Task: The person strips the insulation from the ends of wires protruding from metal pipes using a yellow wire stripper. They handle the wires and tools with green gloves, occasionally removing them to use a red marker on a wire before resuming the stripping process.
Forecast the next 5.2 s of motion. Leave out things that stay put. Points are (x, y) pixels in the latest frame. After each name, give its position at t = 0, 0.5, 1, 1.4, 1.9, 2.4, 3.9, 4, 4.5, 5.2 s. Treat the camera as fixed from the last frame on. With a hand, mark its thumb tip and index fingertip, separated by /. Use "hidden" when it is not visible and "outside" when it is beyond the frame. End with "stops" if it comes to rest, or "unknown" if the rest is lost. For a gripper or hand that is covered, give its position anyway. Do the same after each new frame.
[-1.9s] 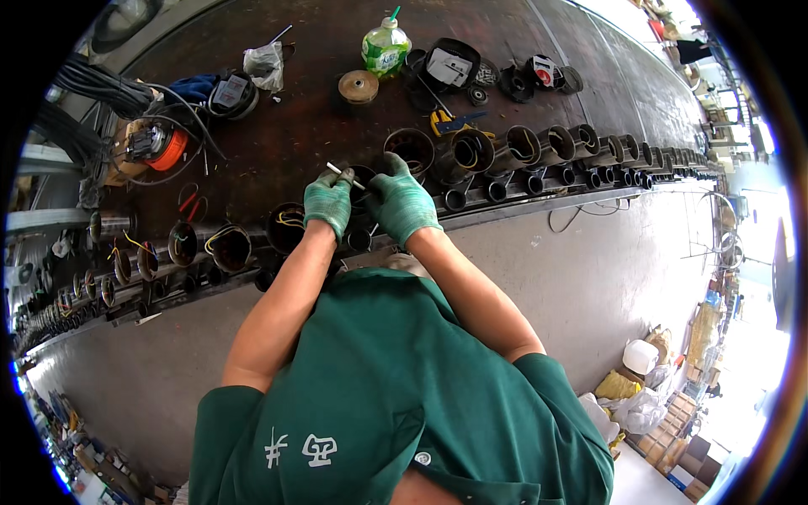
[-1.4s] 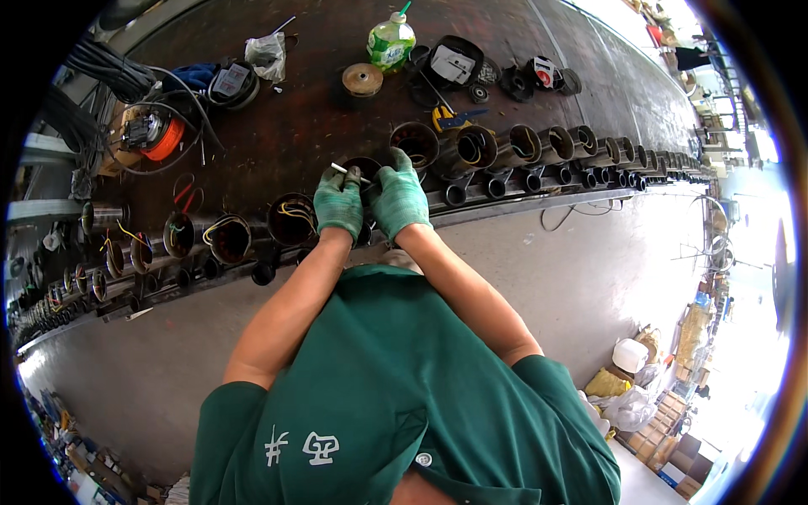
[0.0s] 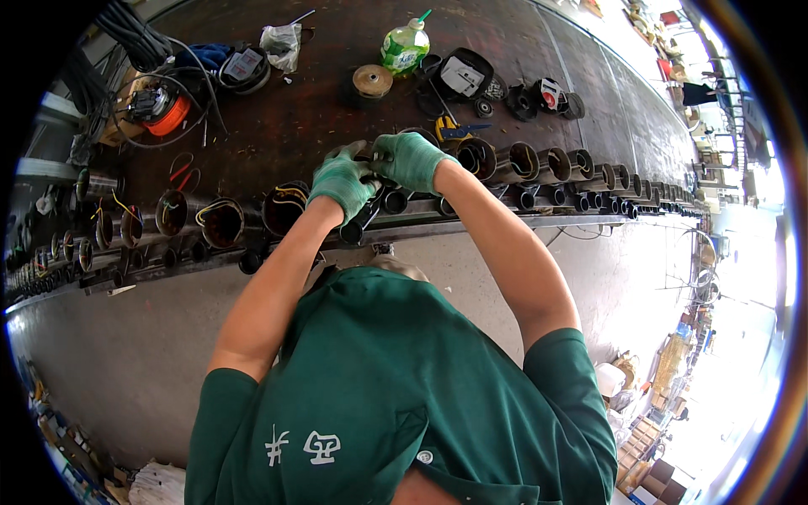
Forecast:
left hand: (372, 186)/(372, 166) (372, 188)/(368, 172) (379, 178)/(378, 166) (376, 178)/(373, 168) (380, 175)/(378, 162) (374, 173)/(376, 162) (374, 176)/(373, 160) (371, 175)/(375, 160) (372, 176)/(374, 158) (365, 165)/(371, 153)
right hand: (370, 169)/(379, 160) (377, 166)/(378, 163) (388, 161)/(382, 159) (392, 115)/(394, 108) (388, 162)/(383, 156) (383, 156)/(387, 151) (389, 158)/(379, 154) (385, 155)/(378, 151) (382, 161)/(379, 152) (381, 151)/(378, 143)

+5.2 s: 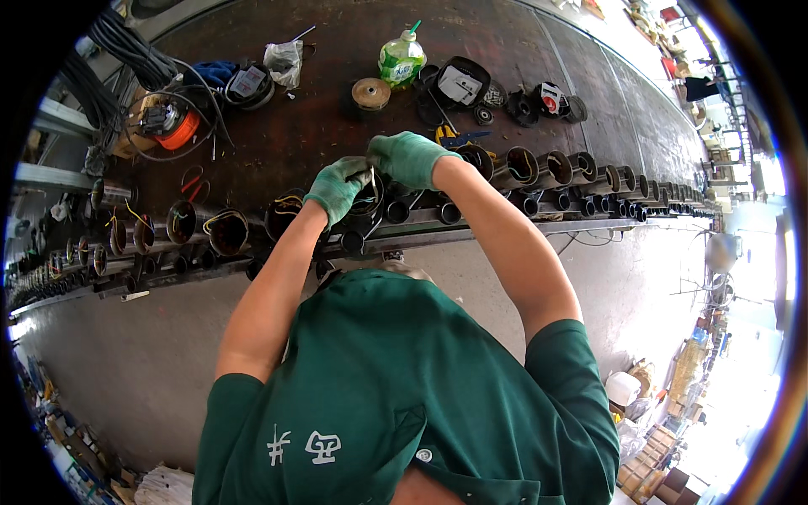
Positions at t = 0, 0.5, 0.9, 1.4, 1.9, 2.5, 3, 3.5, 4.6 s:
left hand: (366, 175)/(372, 164) (337, 187)/(347, 174) (339, 192)/(346, 176) (303, 186)/(315, 178) (346, 223)/(352, 216) (276, 283)/(298, 235) (262, 263)/(304, 229) (240, 234)/(260, 221) (172, 208)/(213, 203)
right hand: (379, 161)/(377, 153) (391, 194)/(387, 181) (388, 203)/(384, 181) (422, 224)/(417, 210) (362, 240)/(364, 227) (344, 238)/(356, 232) (309, 237)/(331, 231) (257, 214)/(265, 221) (214, 250)/(196, 226)

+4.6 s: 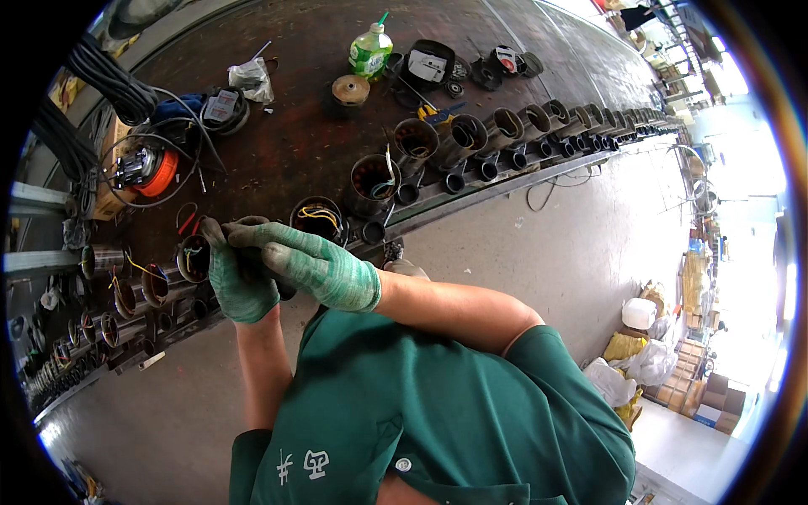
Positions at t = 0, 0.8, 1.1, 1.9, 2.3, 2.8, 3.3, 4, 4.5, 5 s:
pair of green gloves: hidden hidden hidden hidden (326, 170) (281, 187) (448, 141) (511, 125) stops
left hand: (195, 234)/(240, 218) (213, 200)/(236, 197) (214, 196)/(234, 193) (303, 183)/(296, 178) (335, 229)/(338, 185) (304, 214)/(292, 189) (389, 217)/(396, 194) (369, 235)/(375, 223) (360, 236)/(367, 229) (359, 168)/(364, 158)
right hand: (268, 258)/(235, 241) (276, 233)/(247, 221) (286, 197)/(248, 224) (331, 215)/(314, 182) (338, 126)/(328, 124) (294, 207)/(284, 184) (457, 130)/(450, 120) (463, 290)/(462, 292) (411, 279)/(406, 272) (420, 279)/(414, 272)

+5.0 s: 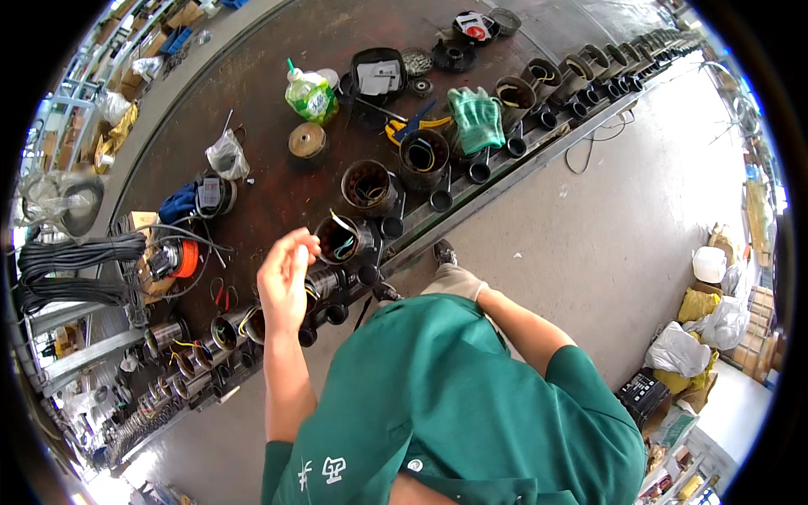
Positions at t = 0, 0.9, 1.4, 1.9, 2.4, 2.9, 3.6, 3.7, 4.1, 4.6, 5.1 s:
wire with white sleeve: (341, 223) (350, 219) (356, 214) (357, 213) (357, 214) (357, 214) (356, 214) (354, 213) (349, 217) (358, 212) (360, 212)
red lighter: hidden (456, 243) (399, 235) (378, 228) (370, 226) (373, 229) (377, 235) (386, 228) (365, 214) (381, 199) (364, 200)
left hand: (305, 248)/(310, 233) (355, 229)/(348, 223) (357, 227)/(350, 222) (356, 226)/(351, 222) (357, 226)/(351, 222) (358, 226)/(352, 222) (356, 227)/(350, 222) (355, 227)/(350, 223) (353, 228)/(347, 222) (356, 225)/(350, 222) (355, 224)/(354, 220)
right hand: (435, 302)/(429, 293) (465, 250)/(453, 247) (393, 227)/(382, 218) (379, 229)/(372, 220) (366, 216)/(366, 215) unknown

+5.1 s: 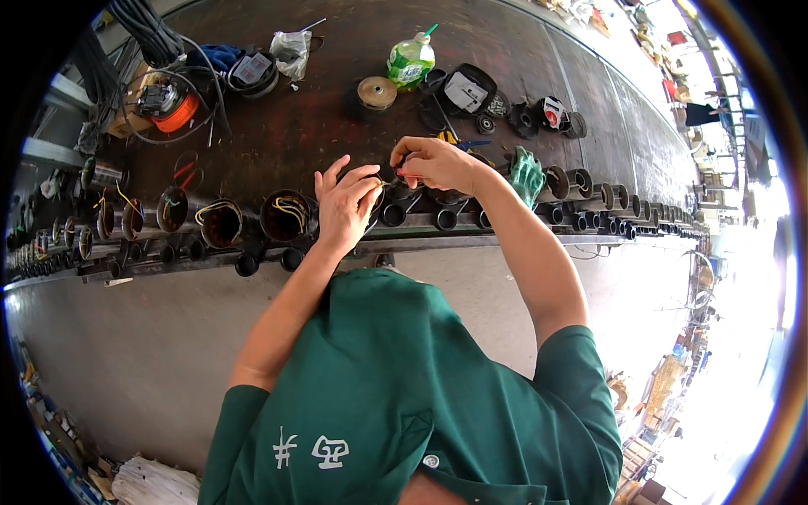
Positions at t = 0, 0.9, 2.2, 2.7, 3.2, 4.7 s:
red lighter: (408, 175) (401, 182) (408, 201) (403, 199) (404, 198) hidden
right hand: (407, 170)/(397, 169) (405, 177)/(400, 179) (413, 191)/(405, 189) (407, 190)/(400, 188) (407, 186)/(402, 186) (381, 186)/(385, 184)

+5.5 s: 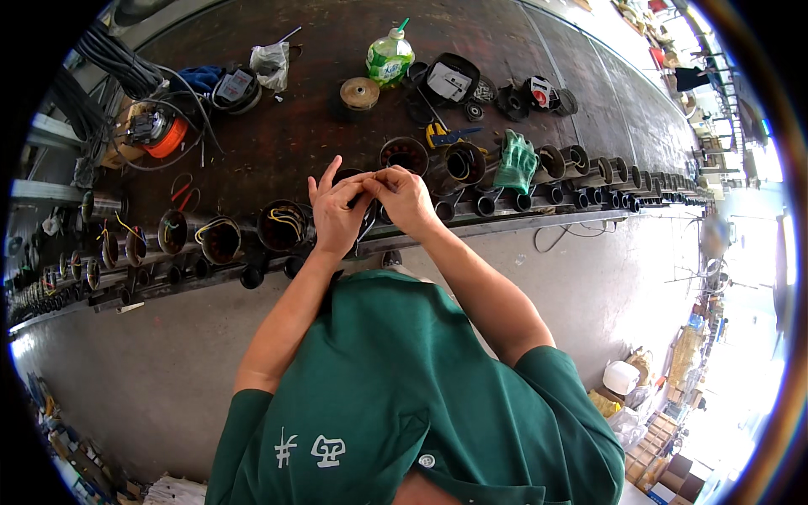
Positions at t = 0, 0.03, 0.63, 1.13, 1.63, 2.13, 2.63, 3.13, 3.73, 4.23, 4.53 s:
left hand: (371, 193)/(373, 185) (371, 194)/(373, 185) (369, 192)/(369, 185) (367, 193)/(366, 185) (366, 192)/(367, 181) (368, 191)/(364, 191) (347, 178)/(350, 170) (364, 178)/(360, 170) (355, 173)/(355, 170) (347, 172)/(351, 166) (362, 173)/(361, 173)
right hand: (368, 185)/(372, 181) (368, 186)/(372, 182) (368, 181)/(370, 181) (369, 194)/(372, 177) (365, 184)/(368, 178) (395, 201)/(399, 184) (447, 302)/(444, 305) (439, 304)/(437, 305) (440, 298)/(442, 300) (436, 295)/(438, 289) (441, 298)/(439, 290)

